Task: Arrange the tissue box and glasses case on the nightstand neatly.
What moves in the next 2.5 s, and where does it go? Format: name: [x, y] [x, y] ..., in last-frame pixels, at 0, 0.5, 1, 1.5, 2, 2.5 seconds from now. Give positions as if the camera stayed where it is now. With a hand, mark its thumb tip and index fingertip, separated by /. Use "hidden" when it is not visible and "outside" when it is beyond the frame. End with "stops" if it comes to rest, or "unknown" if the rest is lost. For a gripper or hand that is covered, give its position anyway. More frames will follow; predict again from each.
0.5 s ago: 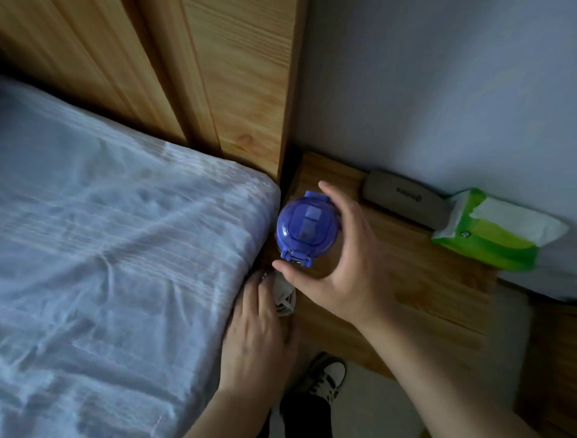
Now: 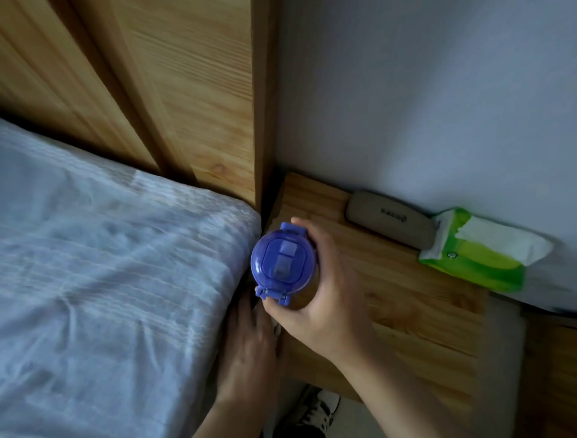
water bottle with purple lid: [283, 264] [308, 227] [342, 138] [339, 157] [333, 154] [338, 155]
coiled white charging cable: [273, 325] [283, 302] [309, 239] [321, 236] [313, 237] [311, 237]
left hand: [277, 346]/[264, 307] [298, 327]/[273, 266] [328, 248]/[302, 205] [335, 239]/[312, 187] [329, 244]/[298, 203] [331, 248]/[295, 205]
right hand: [265, 292]/[294, 223] [281, 252]/[318, 190] [308, 166]/[357, 113] [309, 176]/[353, 128] [305, 171]/[356, 133] [305, 181]/[351, 154]

